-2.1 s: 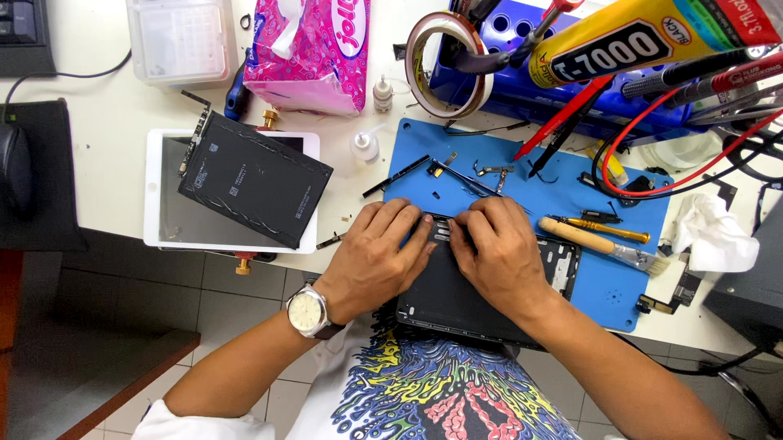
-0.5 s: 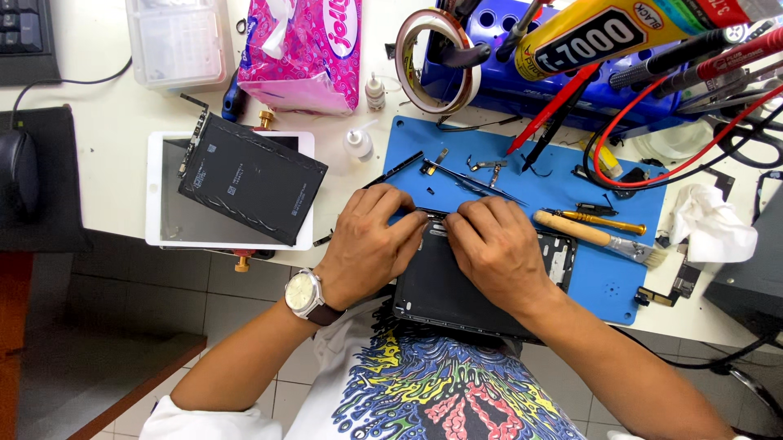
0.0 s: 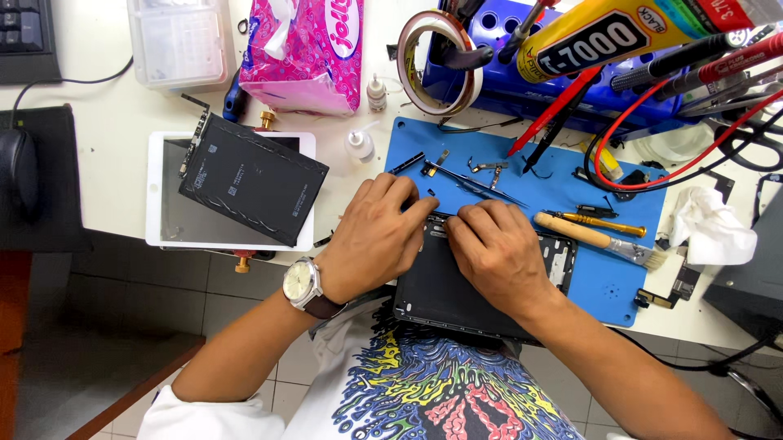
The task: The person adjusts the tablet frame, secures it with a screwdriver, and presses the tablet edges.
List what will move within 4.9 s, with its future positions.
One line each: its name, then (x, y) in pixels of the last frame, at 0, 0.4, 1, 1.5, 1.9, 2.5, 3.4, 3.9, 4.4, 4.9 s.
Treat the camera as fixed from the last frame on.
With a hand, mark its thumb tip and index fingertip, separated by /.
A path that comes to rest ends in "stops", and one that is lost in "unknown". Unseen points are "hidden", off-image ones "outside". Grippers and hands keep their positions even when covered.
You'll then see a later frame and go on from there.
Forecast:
left hand: (421, 221)/(431, 206) (414, 210)/(420, 210) (422, 209)/(425, 206) (421, 207)/(427, 202) (423, 208)/(427, 201) (421, 205)/(425, 202) (409, 226)/(411, 222) (414, 224)/(410, 224) (419, 217)/(410, 220) (421, 221)/(409, 223)

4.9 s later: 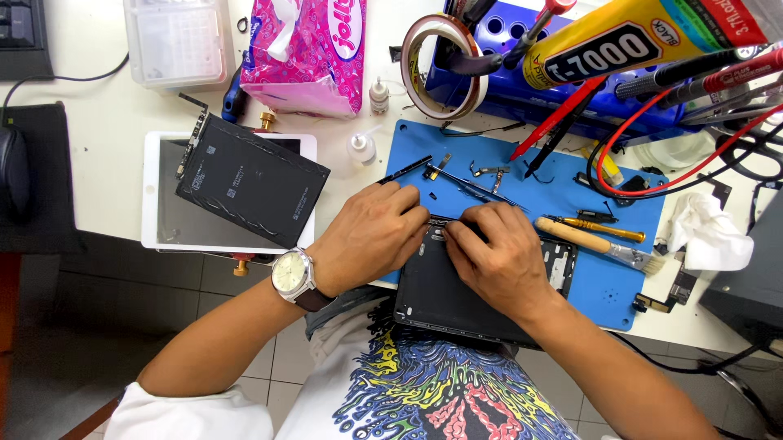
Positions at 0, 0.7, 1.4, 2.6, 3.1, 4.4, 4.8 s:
left hand: (424, 225)/(412, 226) (433, 214)/(435, 217) (434, 207)/(435, 214) (432, 204)/(426, 216) (431, 212)/(425, 211) (393, 217)/(400, 200) (405, 240)/(412, 225)
right hand: (448, 227)/(453, 229) (454, 231)/(456, 232) (455, 228)/(462, 229) (460, 228)/(464, 222) (458, 228)/(464, 219) (485, 216)/(481, 208) (462, 229)/(461, 227)

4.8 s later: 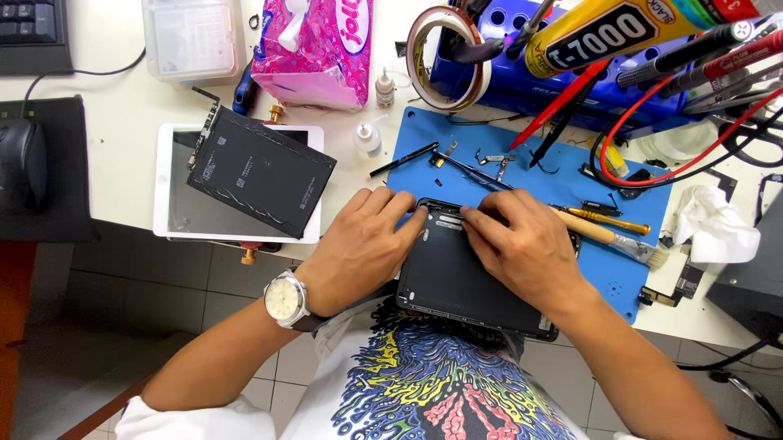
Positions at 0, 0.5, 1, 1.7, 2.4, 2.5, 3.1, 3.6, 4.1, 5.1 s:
black tablet frame: (487, 269) (490, 267) (491, 268) (489, 270) (488, 269) (487, 269) (495, 274) (504, 278) stops
left hand: (413, 228)/(420, 214) (427, 227)/(433, 207) (436, 232)/(435, 206) (444, 237)/(435, 203) (428, 212)/(432, 197) (424, 201)/(436, 190) (433, 203)/(440, 203) (445, 214)/(444, 217) (451, 213)/(448, 216) (441, 214)/(456, 223)
right hand: (469, 220)/(468, 216) (468, 220)/(467, 214) (467, 219)/(465, 214) (462, 211)/(466, 215) (462, 207)/(462, 204) (462, 206)/(463, 201) (468, 209)/(473, 211) (477, 220)/(471, 220) (480, 221)/(478, 216) (483, 217)/(475, 215)

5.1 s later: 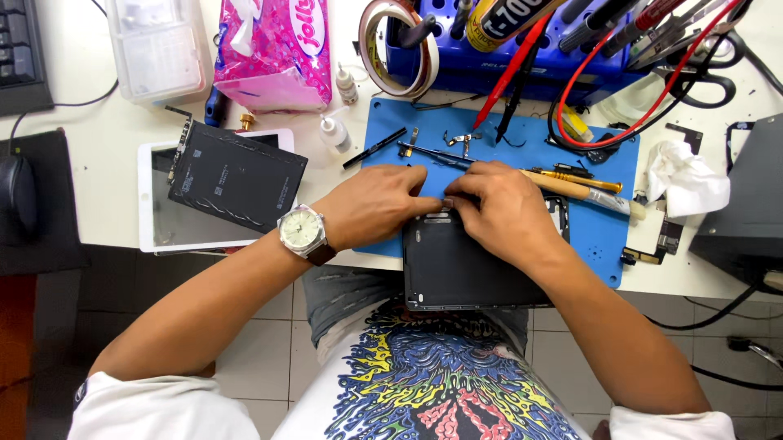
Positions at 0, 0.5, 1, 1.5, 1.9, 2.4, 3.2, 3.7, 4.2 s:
gold precision screwdriver: (579, 180) (579, 180) (579, 180) (579, 180) (579, 180) (579, 180) (566, 171) (567, 172) (570, 164)
left hand: (416, 199)/(432, 206) (421, 204)/(436, 205) (424, 203)/(435, 205) (429, 202)/(437, 203) (428, 204)/(438, 204) (427, 208)/(438, 207) (419, 220)/(441, 209) (423, 227)/(438, 213) (424, 226)/(440, 202)
right hand: (457, 197)/(449, 196) (474, 197)/(467, 193) (470, 210)/(467, 205) (463, 217)/(460, 214) (460, 217)/(456, 210) (466, 203)/(469, 199) (589, 186)/(573, 180) (589, 183)/(580, 183) (583, 176)/(576, 162)

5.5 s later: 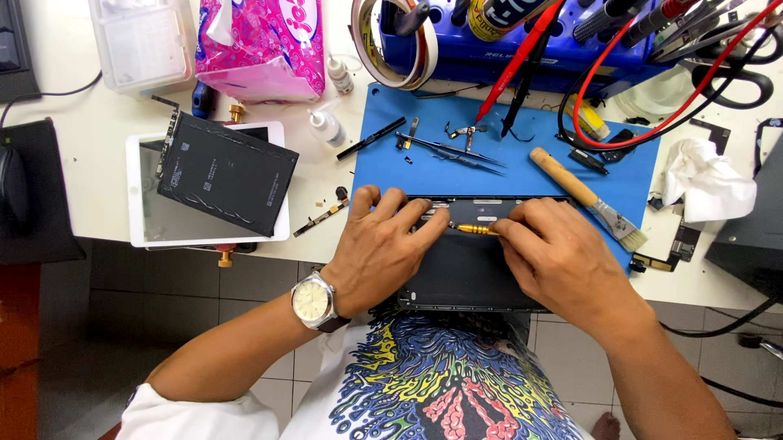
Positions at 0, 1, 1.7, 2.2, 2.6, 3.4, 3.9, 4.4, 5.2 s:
left hand: (421, 223)/(440, 212) (419, 225)/(436, 224) (433, 225)/(434, 226) stops
right hand: (501, 233)/(500, 231) (492, 238)/(484, 229) (507, 237)/(494, 234) stops

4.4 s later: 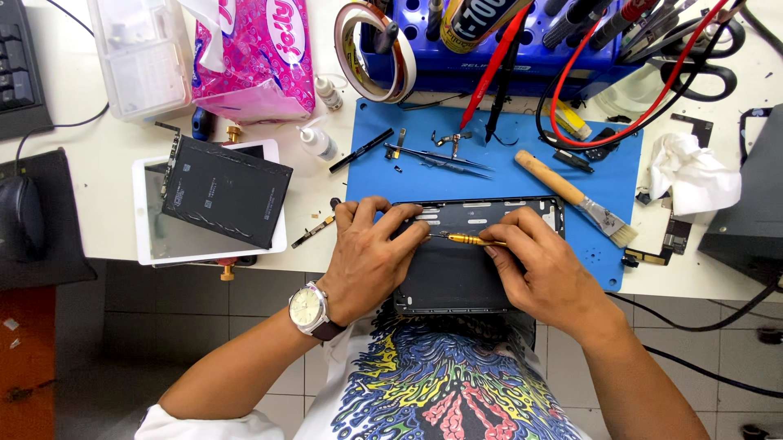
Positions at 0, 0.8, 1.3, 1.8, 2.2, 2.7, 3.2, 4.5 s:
gold precision screwdriver: (486, 241) (486, 241) (487, 242) (501, 239) (485, 243) (481, 252) (461, 255) (444, 244)
left hand: (425, 231)/(427, 230) (425, 231)/(426, 230) (427, 233)/(425, 231) (423, 235)/(424, 217) (428, 251)/(425, 215) (412, 254)/(426, 216) stops
right hand: (491, 242)/(481, 238) (491, 245)/(482, 239) (490, 245)/(482, 241) (508, 242)/(496, 238) (478, 279)/(465, 245) (469, 249)/(463, 244) (455, 257)/(450, 258) (446, 258)/(435, 259)

